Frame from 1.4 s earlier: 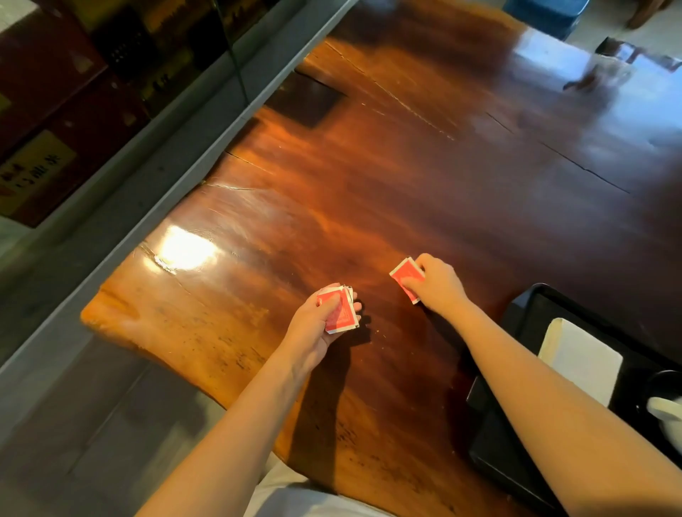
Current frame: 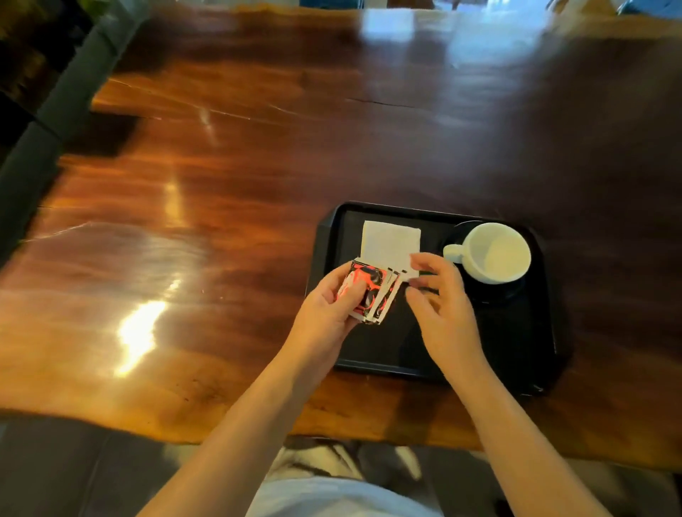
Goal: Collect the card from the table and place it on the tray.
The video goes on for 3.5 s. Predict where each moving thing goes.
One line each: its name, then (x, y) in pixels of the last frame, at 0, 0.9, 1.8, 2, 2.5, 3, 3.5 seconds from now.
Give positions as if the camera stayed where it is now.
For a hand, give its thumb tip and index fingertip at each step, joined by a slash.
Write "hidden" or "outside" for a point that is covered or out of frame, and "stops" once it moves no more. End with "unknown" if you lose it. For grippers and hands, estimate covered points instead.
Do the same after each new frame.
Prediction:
stack of red patterned cards: (370, 291) (409, 327) (415, 332) (415, 334) (411, 334) (418, 336) (424, 340)
left hand: (364, 278)/(371, 262) (403, 323)/(394, 307) (419, 345)/(409, 308) (416, 345)/(410, 308) (417, 347)/(410, 309) (419, 348)/(417, 310) (424, 350)/(423, 307)
right hand: (401, 285)/(403, 259) (459, 330)/(451, 322) (436, 328)/(441, 321) (460, 321)/(454, 315) (447, 336)/(460, 320) (435, 354)/(446, 311) (436, 358)/(451, 311)

